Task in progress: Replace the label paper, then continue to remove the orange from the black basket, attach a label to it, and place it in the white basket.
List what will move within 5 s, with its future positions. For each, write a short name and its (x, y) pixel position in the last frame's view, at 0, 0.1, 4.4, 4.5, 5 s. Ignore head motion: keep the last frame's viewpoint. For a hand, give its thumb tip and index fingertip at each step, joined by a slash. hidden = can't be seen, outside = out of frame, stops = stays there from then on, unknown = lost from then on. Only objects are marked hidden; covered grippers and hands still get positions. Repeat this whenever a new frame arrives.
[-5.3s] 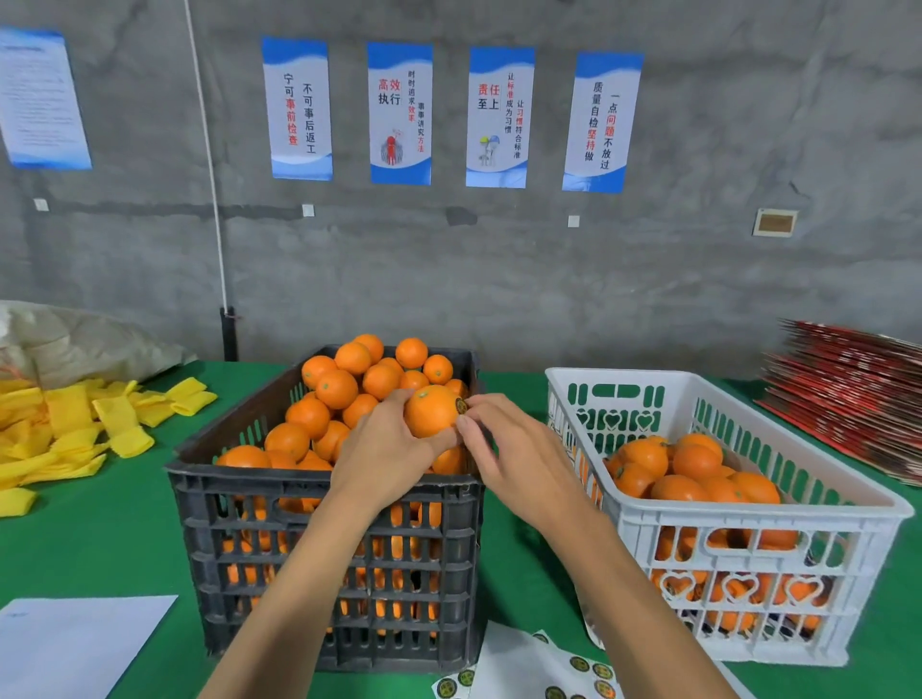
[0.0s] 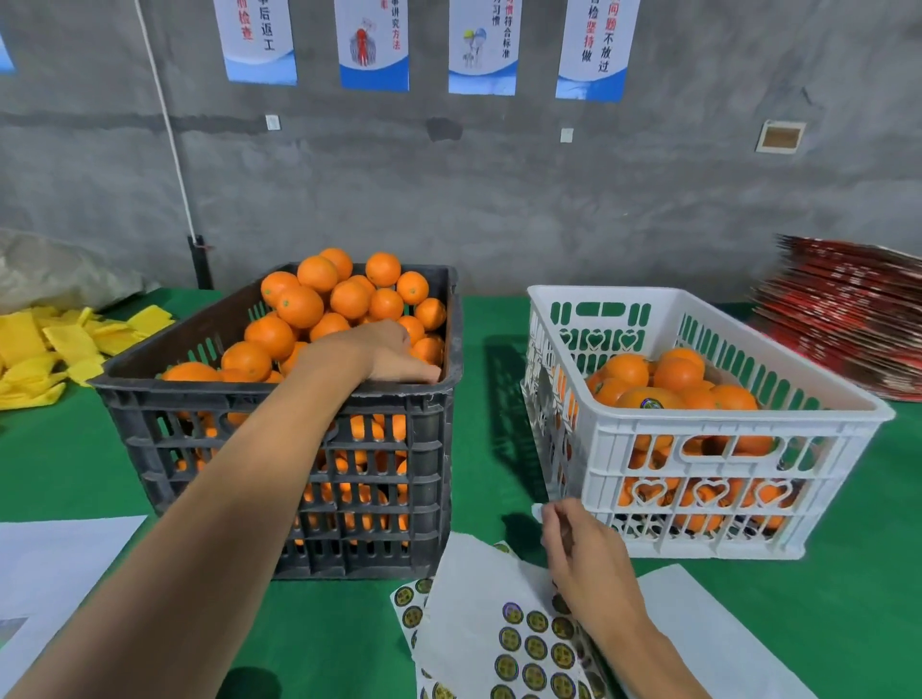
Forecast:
orange: hidden (418, 344) (766, 391) stops
partly used sticker sheet: (497, 627) (497, 627) (490, 581) stops
round sticker: (539, 512) (527, 444) hidden hidden hidden
left hand: (436, 374)/(402, 358) (443, 350)/(413, 317) unknown
right hand: (548, 512)/(544, 525) (535, 447)/(528, 457) (496, 562)/(503, 550) (496, 562)/(499, 554) (498, 559)/(508, 566)

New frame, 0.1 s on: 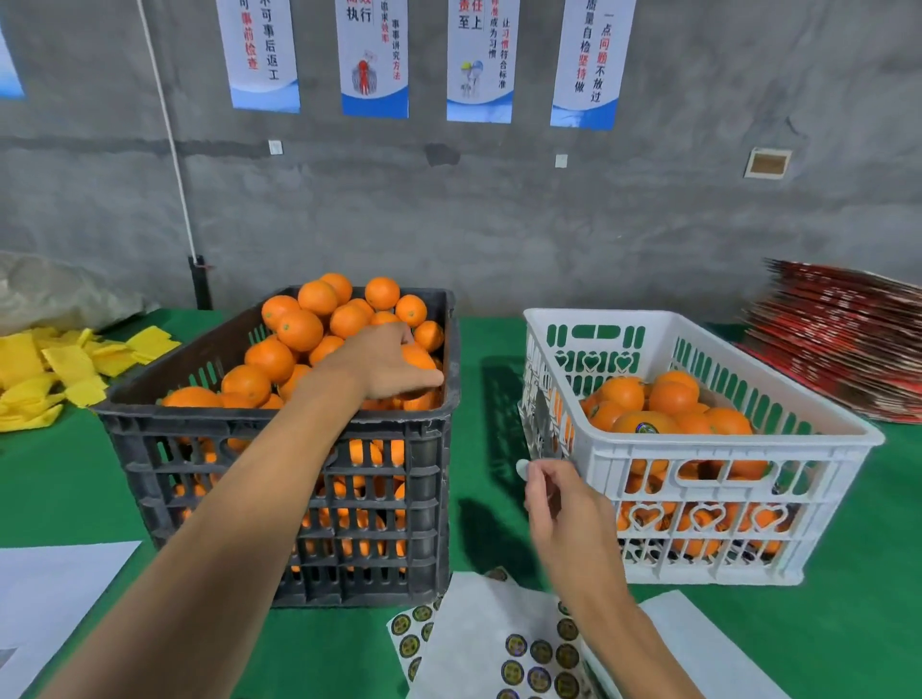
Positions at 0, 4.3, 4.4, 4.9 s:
orange: (415, 368) (756, 416) stops
partly used sticker sheet: (500, 646) (486, 609) stops
right hand: (531, 472)/(524, 482) (493, 589)/(500, 577) (492, 589)/(495, 580) (494, 586)/(505, 592)

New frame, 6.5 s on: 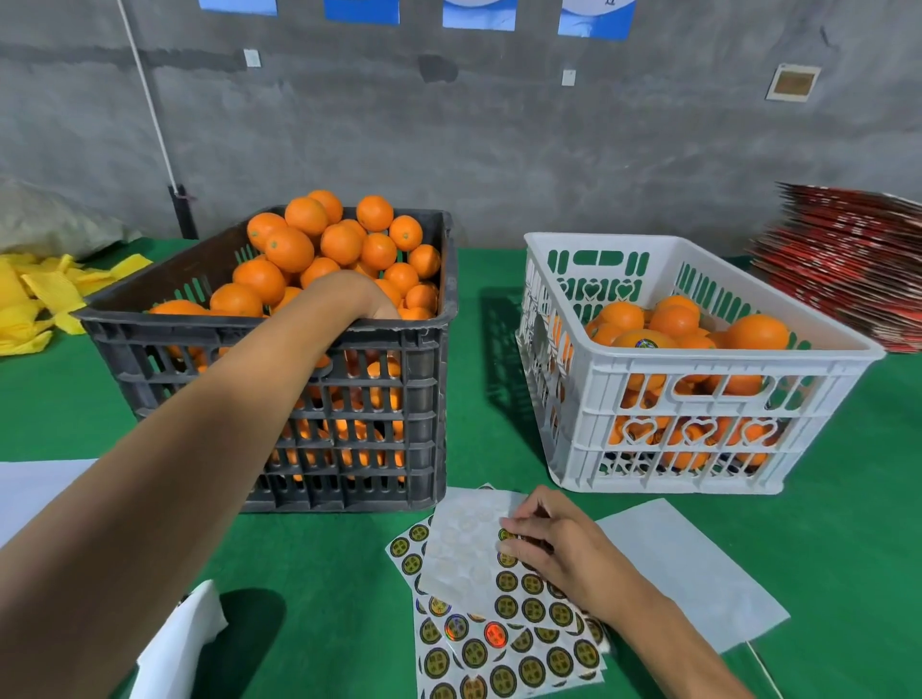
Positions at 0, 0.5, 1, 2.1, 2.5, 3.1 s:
right hand: (500, 545)/(499, 517) (496, 550)/(494, 523) (496, 553)/(496, 528) (503, 544)/(500, 527) (505, 545)/(501, 537) (521, 392)/(511, 403)

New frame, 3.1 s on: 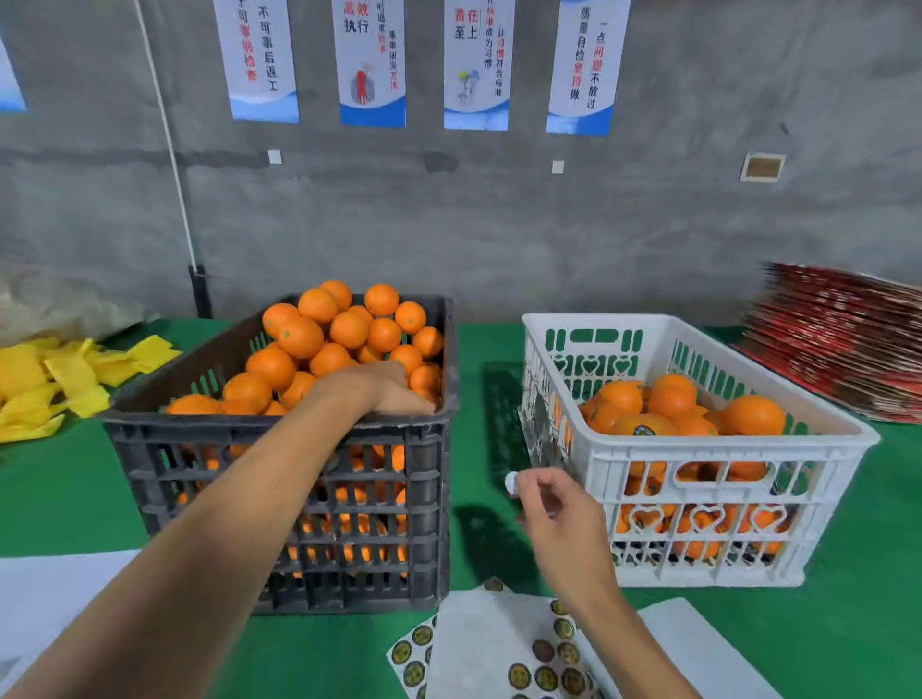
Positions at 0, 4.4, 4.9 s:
right hand: (522, 477)/(513, 489) (523, 624)/(523, 615) (529, 648)/(521, 621)

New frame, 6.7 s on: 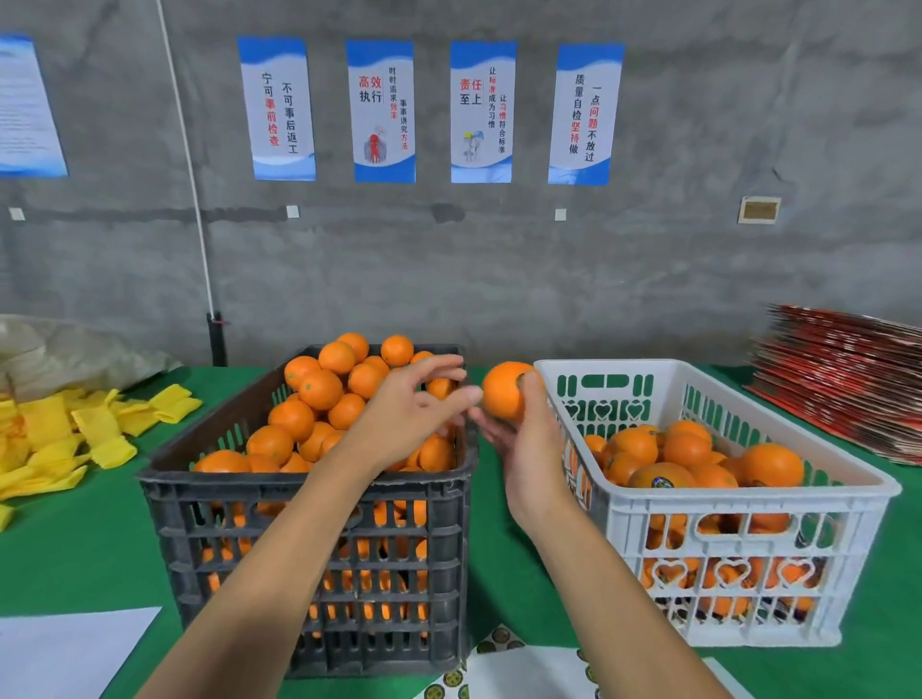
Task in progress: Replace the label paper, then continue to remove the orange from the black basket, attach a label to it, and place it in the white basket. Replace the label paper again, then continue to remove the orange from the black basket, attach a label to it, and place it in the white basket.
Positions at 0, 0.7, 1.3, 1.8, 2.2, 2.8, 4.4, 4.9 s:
orange: (509, 391) (587, 442) stops
orange: hidden hidden (293, 430) (494, 445) (522, 662) (500, 653) (686, 424) (662, 451)
partly used sticker sheet: (530, 674) (530, 674) (530, 674) (530, 674) outside outside (548, 684) (548, 684)
left hand: (474, 389)/(464, 360) (300, 473)/(279, 452) (295, 446)/(280, 406) (515, 480)/(497, 426) outside/(549, 649) (519, 690)/(528, 639) (563, 449)/(561, 395) (371, 418)/(366, 400)
right hand: (530, 378)/(500, 387) (540, 392)/(537, 383) (429, 411)/(429, 385) (532, 529)/(515, 497) outside/(571, 677) outside (681, 443)/(701, 430) (515, 442)/(517, 427)

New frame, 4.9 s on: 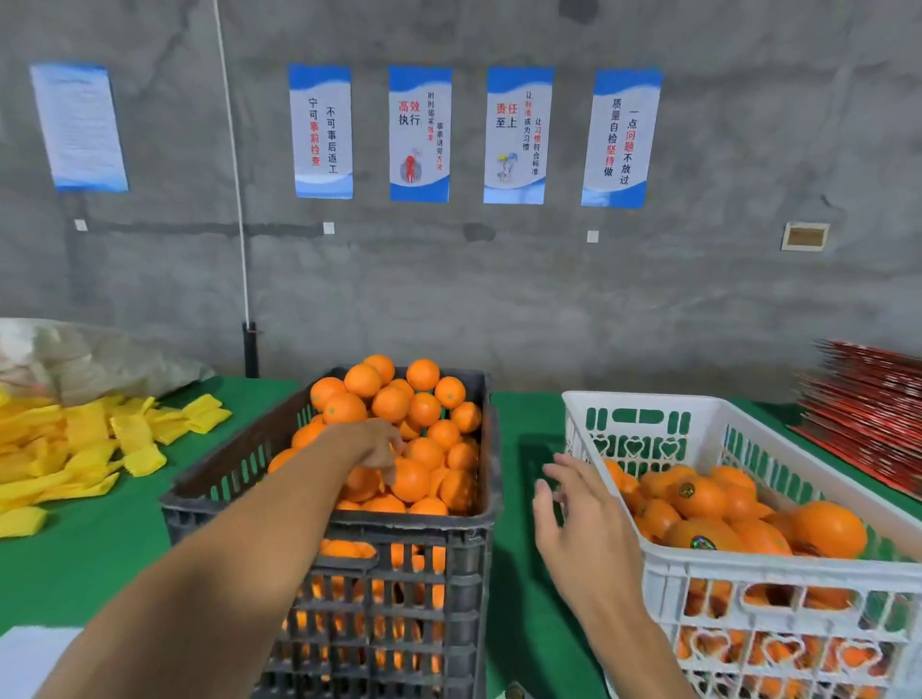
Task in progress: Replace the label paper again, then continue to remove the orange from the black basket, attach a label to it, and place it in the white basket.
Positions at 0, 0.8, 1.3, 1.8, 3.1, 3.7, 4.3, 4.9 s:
orange: hidden (464, 424) outside outside outside outside (574, 674) (753, 498)
round sticker: hidden hidden hidden hidden hidden hidden (602, 666) (706, 579)
left hand: (394, 445)/(390, 425) (476, 443)/(465, 388) outside/(565, 641) outside/(541, 669) outside/(537, 660) outside/(545, 680) outside/(560, 626) (674, 525)/(666, 458)
right hand: (542, 485)/(544, 468) (543, 505)/(537, 482) outside/(598, 695) outside outside outside (612, 668)/(597, 657) (738, 507)/(743, 491)

